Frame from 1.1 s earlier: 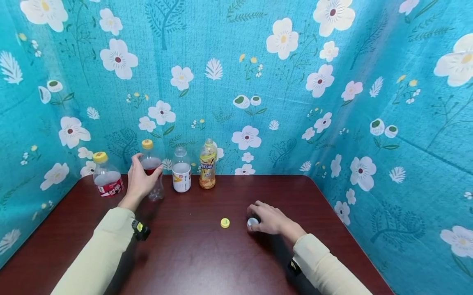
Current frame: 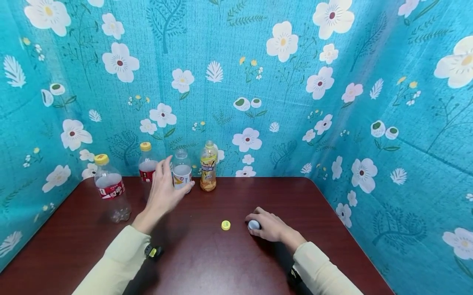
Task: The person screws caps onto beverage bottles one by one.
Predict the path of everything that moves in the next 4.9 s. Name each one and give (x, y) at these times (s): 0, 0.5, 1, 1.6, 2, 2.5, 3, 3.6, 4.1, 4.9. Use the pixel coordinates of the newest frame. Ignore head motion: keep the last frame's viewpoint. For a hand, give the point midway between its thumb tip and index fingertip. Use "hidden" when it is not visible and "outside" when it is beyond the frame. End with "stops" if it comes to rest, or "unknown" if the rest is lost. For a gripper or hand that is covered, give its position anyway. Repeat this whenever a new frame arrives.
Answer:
clear bottle with white label: (182, 172) (182, 172) (183, 172) (184, 173) (187, 177) (193, 185) (195, 195) (198, 202) (201, 205) (205, 207)
white bottle cap: (253, 225) (255, 224) (253, 220) (252, 208) (248, 199) (241, 189) (235, 184) (229, 183) (224, 182) (219, 188)
left hand: (184, 168) (185, 164) (182, 160) (187, 162) (193, 166) (201, 175) (206, 184) (210, 190) (215, 194) (220, 198)
right hand: (251, 227) (253, 226) (253, 223) (252, 211) (249, 203) (242, 192) (236, 187) (230, 185) (224, 184) (220, 192)

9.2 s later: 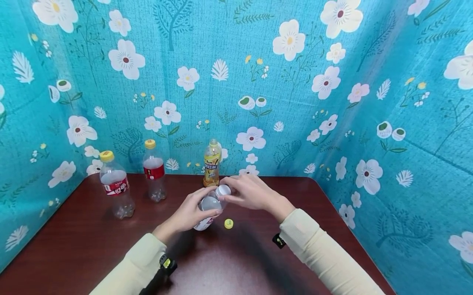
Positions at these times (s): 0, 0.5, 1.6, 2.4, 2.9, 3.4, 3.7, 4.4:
clear bottle with white label: (209, 208) (208, 208) (205, 197) (194, 172) (188, 170) stops
white bottle cap: (224, 191) (221, 192) (213, 177) (195, 153) (188, 152) (184, 150) stops
left hand: (223, 199) (221, 200) (216, 186) (199, 160) (191, 158) (193, 156) (212, 154) (221, 150)
right hand: (223, 195) (221, 196) (226, 185) (242, 208) (240, 215) (238, 214) (230, 217) (228, 226)

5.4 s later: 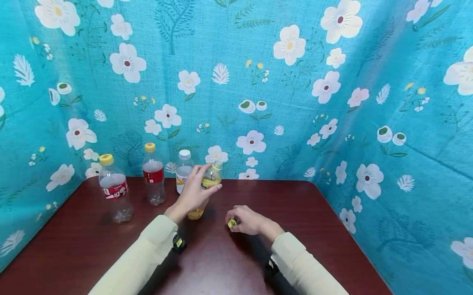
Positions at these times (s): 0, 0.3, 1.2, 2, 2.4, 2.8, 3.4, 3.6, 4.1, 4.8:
yellow-label iced tea bottle: (205, 191) (201, 196) (198, 207) (199, 213) (199, 213) (199, 214) (198, 217) (199, 217) stops
yellow bottle cap: (232, 223) (233, 210) (228, 181) (221, 187) (221, 190) (221, 188) (221, 192) (222, 193) (220, 189) (221, 189)
left hand: (220, 174) (217, 180) (216, 194) (219, 201) (219, 202) (219, 201) (220, 205) (221, 204) (220, 201) (219, 200)
right hand: (232, 227) (235, 215) (230, 185) (224, 189) (224, 191) (222, 189) (224, 195) (228, 193) (224, 186) (231, 187)

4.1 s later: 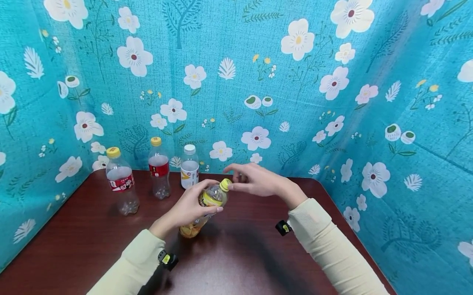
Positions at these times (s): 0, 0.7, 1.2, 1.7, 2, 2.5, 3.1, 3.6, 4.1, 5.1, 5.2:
right hand: (229, 182) (236, 183) (230, 189) (229, 189) (229, 189) (231, 187) (229, 192) (234, 186) (224, 186) (216, 184) (215, 182)

